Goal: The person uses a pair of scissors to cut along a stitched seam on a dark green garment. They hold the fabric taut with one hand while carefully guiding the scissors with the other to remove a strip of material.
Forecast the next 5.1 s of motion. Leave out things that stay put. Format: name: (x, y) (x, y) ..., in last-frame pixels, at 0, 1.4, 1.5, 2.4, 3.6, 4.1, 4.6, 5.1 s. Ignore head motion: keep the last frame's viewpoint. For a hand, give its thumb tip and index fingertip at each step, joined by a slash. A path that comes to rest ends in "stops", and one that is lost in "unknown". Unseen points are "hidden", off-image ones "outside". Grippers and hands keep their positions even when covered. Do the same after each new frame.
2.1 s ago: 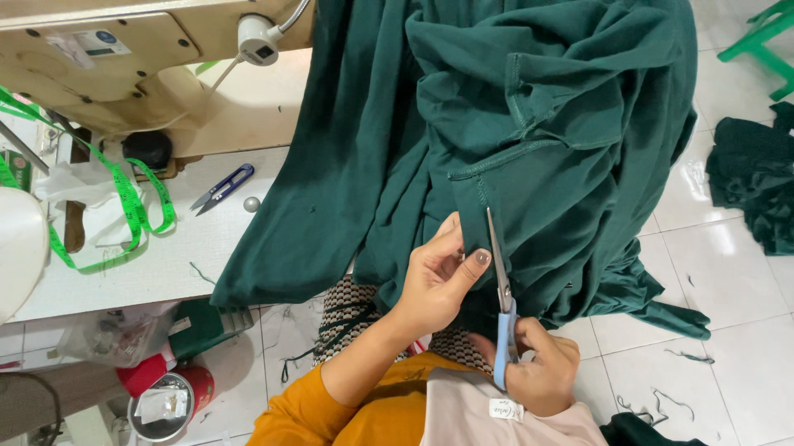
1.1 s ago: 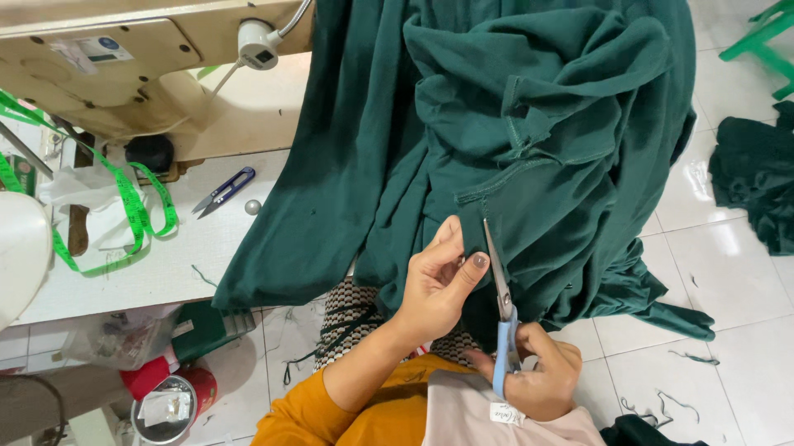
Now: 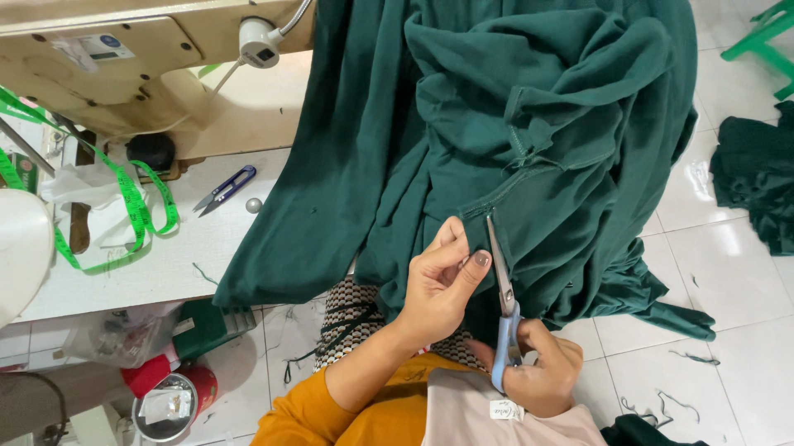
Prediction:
scissors with light blue handles: (506, 301) (589, 375) (605, 343) (674, 278) hidden hidden hidden (550, 277)
dark green long-sleeved garment: (505, 161) (512, 161) (512, 161) (519, 174) (491, 173) (489, 191) (483, 186) (490, 194)
left hand: (486, 260)/(463, 287) (453, 207)/(425, 165) (526, 157)/(470, 92) (185, 124)/(129, 81) (450, 333)/(460, 306) (474, 353)/(486, 310) (465, 306)/(476, 272) (483, 323)/(491, 314)
right hand: (467, 351)/(519, 359) (559, 425)/(572, 410) (563, 383)/(582, 388) (586, 295)/(622, 304) unknown

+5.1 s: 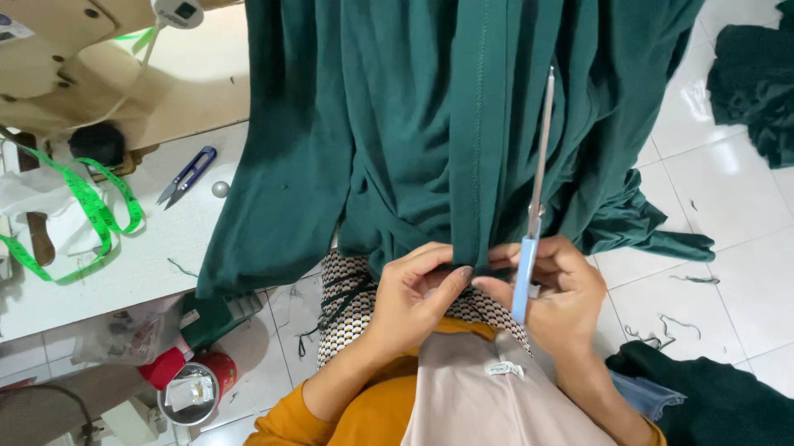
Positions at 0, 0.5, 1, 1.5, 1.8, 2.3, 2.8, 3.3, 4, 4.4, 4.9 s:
scissors with light blue handles: (535, 221) (562, 233) (552, 349) (546, 345) (544, 346) (527, 334) (518, 337) (510, 328) (499, 323) (497, 315) (502, 317)
dark green long-sleeved garment: (459, 136) (464, 147) (474, 152) (476, 155) (479, 154) (476, 156) (475, 154) (477, 155) (480, 155) stops
left hand: (467, 278)/(476, 268) (478, 287)/(485, 273) (499, 295)/(502, 284) (502, 296)/(504, 291) (505, 294)/(499, 299) (505, 292)/(510, 292) (502, 292)/(510, 290) (505, 297)/(513, 297) (495, 288)/(505, 285) (497, 289)/(509, 296) (496, 287)/(508, 282)
right hand: (483, 288)/(519, 267) (513, 297)/(544, 289) (539, 387)/(566, 382) (533, 384)/(565, 381) (533, 387)/(557, 381) (510, 379)/(533, 383) (512, 381)/(527, 380) (521, 386)/(523, 371) (508, 369)/(510, 364) (499, 367)/(512, 359) (483, 358)/(503, 364)

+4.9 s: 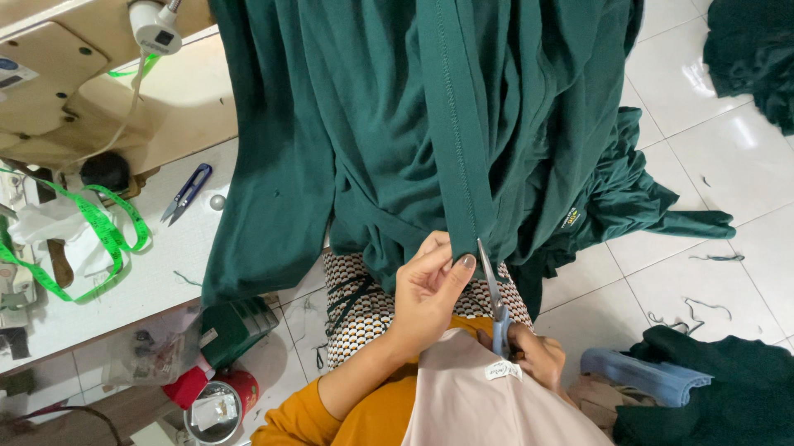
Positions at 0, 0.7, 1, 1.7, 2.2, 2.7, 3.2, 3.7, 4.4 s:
scissors with light blue handles: (498, 305) (492, 298) (491, 298) (488, 298) (484, 288) (483, 280) (483, 271) (479, 269) (476, 267)
dark green long-sleeved garment: (442, 140) (440, 139) (439, 139) (441, 139) (434, 136) (430, 130) (427, 123) stops
left hand: (471, 266)/(482, 261) (470, 264)/(470, 282) (470, 263)/(469, 279) (462, 250)/(472, 253) (460, 251)/(472, 257) (453, 233)/(459, 247) (455, 234)/(463, 243) (450, 225)/(460, 232) (440, 210)/(453, 218)
right hand: (482, 347)/(502, 351) (462, 344)/(503, 351) (494, 358)/(508, 345) (462, 340)/(494, 348) (454, 335)/(497, 340) (454, 330)/(490, 325) (456, 321)/(492, 324) (447, 331)/(484, 312) (449, 320)/(491, 324)

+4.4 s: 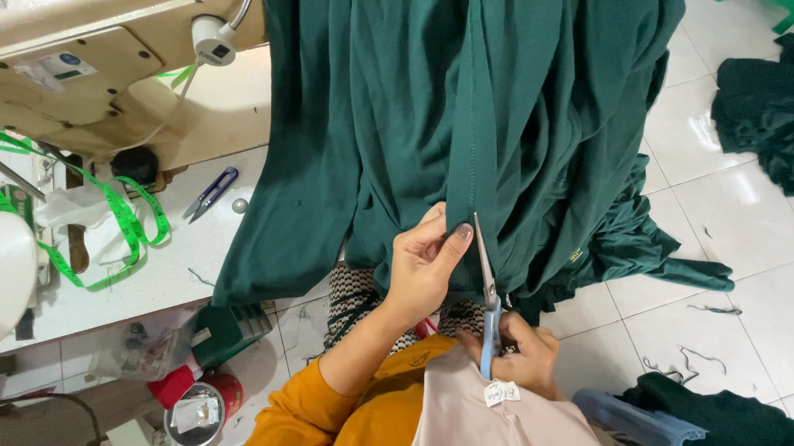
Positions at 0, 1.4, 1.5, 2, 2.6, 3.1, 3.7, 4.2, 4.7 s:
scissors with light blue handles: (490, 295) (494, 286) (494, 286) (494, 286) (497, 286) (499, 279) (502, 284) (509, 281) (504, 286)
left hand: (468, 237)/(480, 245) (477, 247)/(491, 241) (477, 247)/(491, 239) (470, 232)/(479, 243) (478, 240)/(492, 236) (480, 242)/(493, 225) (480, 229)/(497, 220) (488, 246)/(498, 244) (482, 225)/(495, 237)
right hand: (458, 344)/(500, 353) (454, 350)/(505, 346) (454, 345)/(507, 348) (461, 342)/(503, 344) (459, 348)/(512, 347) (465, 334)/(514, 347) (462, 348)/(514, 341) (468, 335)/(525, 347) (465, 347)/(512, 340)

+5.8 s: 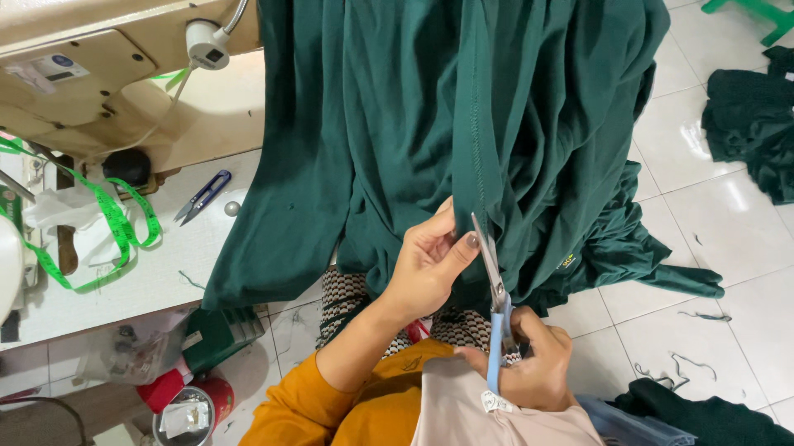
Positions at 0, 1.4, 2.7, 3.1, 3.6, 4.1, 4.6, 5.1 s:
scissors with light blue handles: (498, 292) (494, 284) (495, 279) (494, 282) (496, 282) (494, 279) (489, 279) (491, 272)
left hand: (479, 241)/(493, 237) (472, 248)/(480, 254) (477, 247)/(481, 253) (469, 229)/(484, 221) (475, 244)/(491, 230) (468, 219)/(485, 203) (464, 236)/(478, 223) (465, 241)/(475, 229)
right hand: (456, 358)/(503, 344) (453, 343)/(503, 344) (464, 330)/(505, 342) (454, 349)/(500, 338) (453, 347)/(505, 342) (461, 332)/(508, 346) (447, 348)/(497, 334) (459, 325)/(509, 338)

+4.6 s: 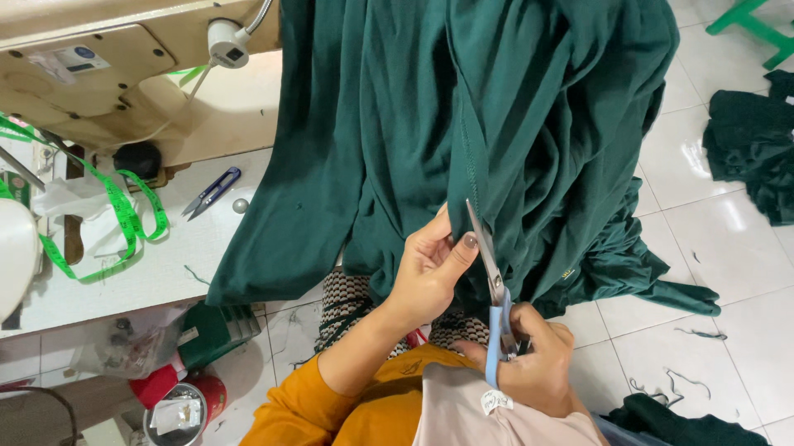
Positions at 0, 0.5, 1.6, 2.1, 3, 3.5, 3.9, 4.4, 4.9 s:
scissors with light blue handles: (496, 286) (498, 279) (492, 279) (490, 274) (486, 270) (483, 273) (480, 268) (482, 266) (488, 263)
left hand: (476, 242)/(491, 230) (477, 247)/(488, 236) (456, 232)/(473, 232) (460, 244)/(475, 215) (449, 238)/(466, 217) (437, 226)/(445, 238) (442, 241)/(457, 215) (446, 243)/(457, 239) (442, 241)/(452, 238)
right hand: (452, 353)/(502, 341) (464, 331)/(514, 346) (462, 334)/(505, 342) (454, 349)/(507, 329) (457, 352)/(516, 330) (457, 336)/(507, 332) (454, 351)/(513, 326) (448, 345)/(497, 309) (464, 317)/(514, 323)

